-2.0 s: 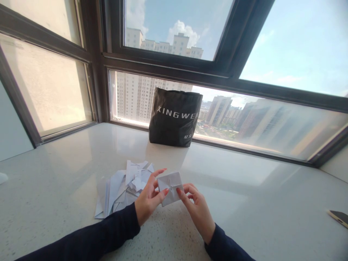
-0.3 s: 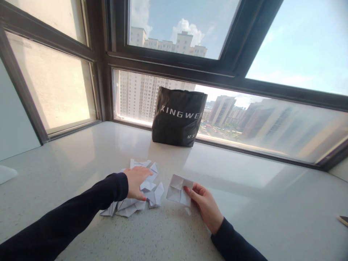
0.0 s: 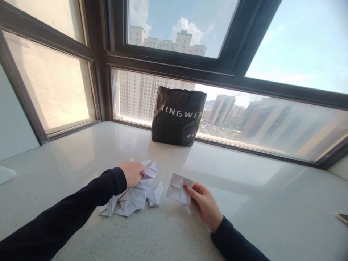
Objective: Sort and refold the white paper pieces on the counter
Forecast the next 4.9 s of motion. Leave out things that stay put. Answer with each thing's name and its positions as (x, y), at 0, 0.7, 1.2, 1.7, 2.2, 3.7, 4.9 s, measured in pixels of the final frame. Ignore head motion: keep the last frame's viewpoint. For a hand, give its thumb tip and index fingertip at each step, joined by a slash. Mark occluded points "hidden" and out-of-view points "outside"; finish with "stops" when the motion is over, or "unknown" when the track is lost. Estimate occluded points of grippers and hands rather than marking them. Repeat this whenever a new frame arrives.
square folded white paper: hidden hidden hidden hidden (148, 170) (173, 194) hidden
small pointed white origami piece: (142, 173) (145, 153) (125, 162) stops
left hand: (142, 177)/(145, 178) (141, 155)/(147, 153) (143, 178)/(142, 167) (131, 200)/(140, 186) (156, 164)/(149, 161) (172, 187)/(171, 170) (180, 198)/(174, 184)

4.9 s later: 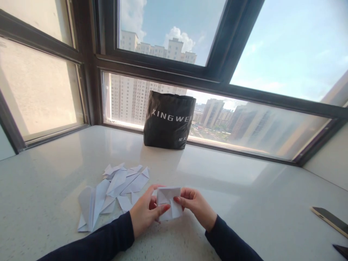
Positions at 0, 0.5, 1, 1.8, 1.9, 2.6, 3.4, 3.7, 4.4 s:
square folded white paper stack: (169, 203) (201, 177) stops
boat-shaped folded white paper: (136, 183) (136, 183) (136, 183) (140, 178) (141, 178) (147, 172) (171, 190) stops
boat-shaped folded white paper: hidden hidden hidden hidden hidden hidden (118, 178) (120, 177) (123, 171)
left hand: (170, 204)/(165, 190) (170, 203)/(170, 223) (169, 205)/(169, 225) (152, 187)/(151, 189) (143, 182)/(145, 180) (141, 171)/(139, 174) (148, 179)/(151, 173) (131, 173)/(127, 171) (122, 170)/(123, 171)
right hand: (176, 196)/(177, 201) (206, 178)/(205, 179) (208, 176)/(207, 169) (199, 179)/(195, 176) (199, 179)/(195, 176) (199, 173)/(195, 167) (175, 189)/(173, 188) (173, 191)/(171, 187) (171, 193)/(167, 189)

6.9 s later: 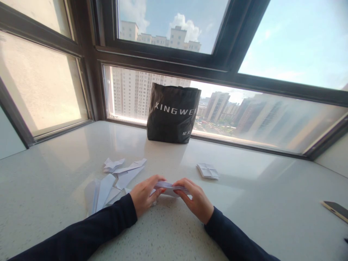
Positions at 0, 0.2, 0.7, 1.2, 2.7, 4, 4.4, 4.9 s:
boat-shaped folded white paper: (171, 189) (171, 190) (171, 190) (172, 181) (171, 182) (159, 197) (169, 191) (169, 189)
boat-shaped folded white paper: (127, 178) (127, 178) (127, 178) hidden (129, 175) (164, 184) (171, 187) hidden
left hand: (163, 190)/(167, 184) (162, 190)/(166, 185) (161, 190)/(164, 189) (147, 167)/(148, 166) (127, 169)/(127, 171) (158, 180)/(161, 182) (166, 196)/(169, 192) (163, 196)/(168, 181)
right hand: (177, 190)/(174, 188) (177, 191)/(173, 184) (176, 188)/(177, 190) (180, 182)/(180, 185) (178, 184)/(178, 187) (173, 195)/(172, 197) (175, 191)/(175, 193) (176, 188)/(175, 189)

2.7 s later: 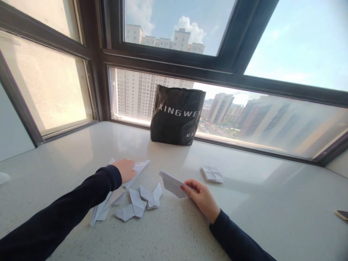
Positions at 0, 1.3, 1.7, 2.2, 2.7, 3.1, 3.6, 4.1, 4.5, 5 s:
boat-shaped folded white paper: (175, 185) (164, 200) (174, 194) (174, 192) (174, 189) (174, 193) (175, 192) (186, 196) (221, 193) (220, 191)
boat-shaped folded white paper: (133, 176) (169, 186) (175, 189) hidden hidden hidden hidden hidden hidden hidden
left hand: (131, 170)/(131, 172) (162, 182)/(164, 184) (170, 199)/(173, 195) (167, 199)/(172, 183) (156, 195)/(162, 171) (164, 193)/(166, 193) (162, 192)/(164, 196) (167, 195)/(172, 191) (166, 195)/(167, 195) (166, 195)/(166, 198)
right hand: (182, 186)/(182, 190) (177, 198)/(176, 200) (179, 193)/(179, 196) (180, 190)/(179, 192) (180, 190)/(180, 192) (178, 193)/(178, 195) (178, 192)/(178, 193) (192, 195)/(193, 196) (225, 192)/(229, 195) (226, 191)/(227, 190)

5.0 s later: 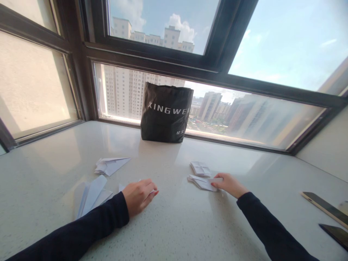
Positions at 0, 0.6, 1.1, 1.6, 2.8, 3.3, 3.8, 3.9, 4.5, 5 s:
white paper airplane: (113, 165) (113, 165) (119, 161) hidden (153, 213) (162, 205) (164, 196) stops
white paper airplane: (94, 193) (94, 193) (94, 193) (94, 193) (94, 193) (94, 193) (91, 199) (91, 200) (89, 205) (126, 179)
left hand: (155, 193)/(156, 195) (156, 194)/(155, 197) (123, 166)/(122, 160) unknown
right hand: (213, 183)/(214, 182) (214, 175)/(219, 174) (168, 201)/(171, 207) (165, 206)/(166, 215) (169, 213)/(167, 213) (166, 210)/(164, 211) (168, 201)/(168, 203) stops

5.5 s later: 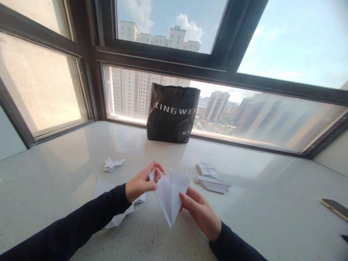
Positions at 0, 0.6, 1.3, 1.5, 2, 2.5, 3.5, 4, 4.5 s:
white paper airplane: (102, 188) (102, 188) (102, 188) (102, 188) (102, 188) (102, 188) (123, 187) (165, 187) hidden
left hand: (158, 188)/(162, 174) (167, 199)/(169, 177) (174, 196)/(171, 177) (172, 197)/(172, 178) (172, 199)/(172, 181) (172, 195)/(173, 181) (136, 179)/(131, 174) (167, 194)/(167, 171) (175, 190)/(175, 190)
right hand: (181, 196)/(175, 194) (176, 206)/(173, 198) (178, 199)/(187, 191) (178, 197)/(186, 188) (179, 198)/(185, 187) (174, 203)/(170, 193) (179, 195)/(176, 194) (173, 199)/(170, 197) (173, 201)/(180, 189)

